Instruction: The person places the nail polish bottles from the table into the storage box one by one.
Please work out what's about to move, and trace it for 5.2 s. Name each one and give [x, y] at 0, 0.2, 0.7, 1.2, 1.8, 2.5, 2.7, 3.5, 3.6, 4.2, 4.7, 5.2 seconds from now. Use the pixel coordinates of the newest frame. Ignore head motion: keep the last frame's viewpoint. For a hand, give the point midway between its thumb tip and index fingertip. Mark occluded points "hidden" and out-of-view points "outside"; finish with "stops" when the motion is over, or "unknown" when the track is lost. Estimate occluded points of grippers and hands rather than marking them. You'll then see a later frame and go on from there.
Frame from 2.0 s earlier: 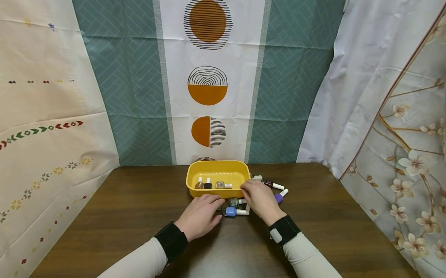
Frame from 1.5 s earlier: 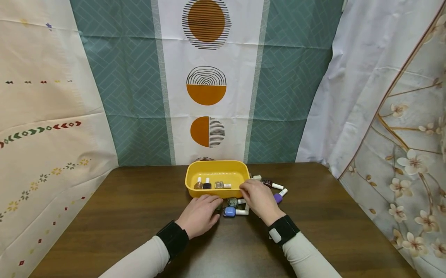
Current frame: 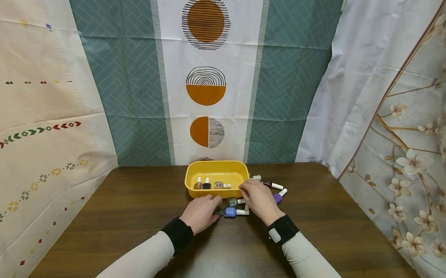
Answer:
green nail polish bottle with black cap: [217, 211] [217, 210] [216, 201] [213, 185] [212, 175] [213, 175] [212, 176] [213, 180] stops
left hand: [218, 213] [217, 211] [218, 202] [214, 188] [213, 177] [213, 177] [212, 178] [211, 182] [211, 183] [209, 183] [208, 181] [207, 177]

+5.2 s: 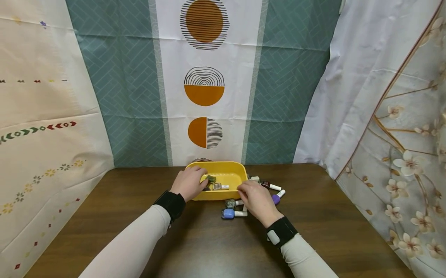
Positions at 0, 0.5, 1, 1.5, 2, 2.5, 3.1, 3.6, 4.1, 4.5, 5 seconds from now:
left hand: [205, 178] [204, 181] [203, 186] [199, 191] [199, 196] stops
right hand: [235, 193] [236, 193] [235, 193] [235, 193] [235, 194] [235, 193] [230, 212] [224, 220] stops

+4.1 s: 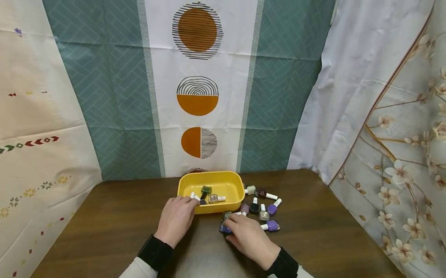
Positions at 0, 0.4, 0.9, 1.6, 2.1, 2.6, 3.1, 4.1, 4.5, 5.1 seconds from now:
light blue nail polish bottle: [226, 229] [225, 230] [226, 231] [227, 221] [230, 195] [225, 191] [218, 191] [219, 195] [219, 195] [223, 197]
right hand: [223, 234] [222, 235] [221, 234] [223, 224] [227, 199] [222, 194] [216, 194] [216, 196] [216, 195] [217, 192]

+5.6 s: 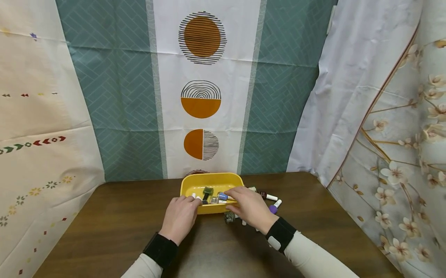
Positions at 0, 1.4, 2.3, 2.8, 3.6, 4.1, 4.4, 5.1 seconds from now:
gray-green glitter nail polish bottle: [231, 217] [231, 217] [229, 220] [229, 221] [228, 224] [230, 216] [231, 198] [223, 183]
right hand: [223, 202] [226, 224] [224, 223] [225, 226] [224, 226] [226, 218] [226, 201] [218, 186]

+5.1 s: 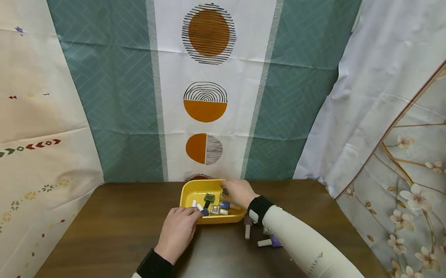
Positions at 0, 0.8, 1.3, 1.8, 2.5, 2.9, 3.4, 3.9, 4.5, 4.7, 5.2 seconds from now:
right hand: [220, 195] [223, 195] [227, 196] [244, 207] [253, 221] [259, 232] [261, 238] [263, 239] [262, 240] stops

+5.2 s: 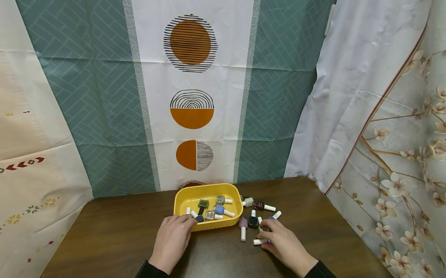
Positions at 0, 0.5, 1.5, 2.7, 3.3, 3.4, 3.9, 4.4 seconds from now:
purple nail polish bottle: [265, 241] [266, 242] [268, 246] [264, 235] [253, 214] [250, 212] [237, 201] [226, 200]
right hand: [257, 244] [261, 246] [264, 249] [260, 238] [249, 218] [247, 215] [233, 205] [222, 204]

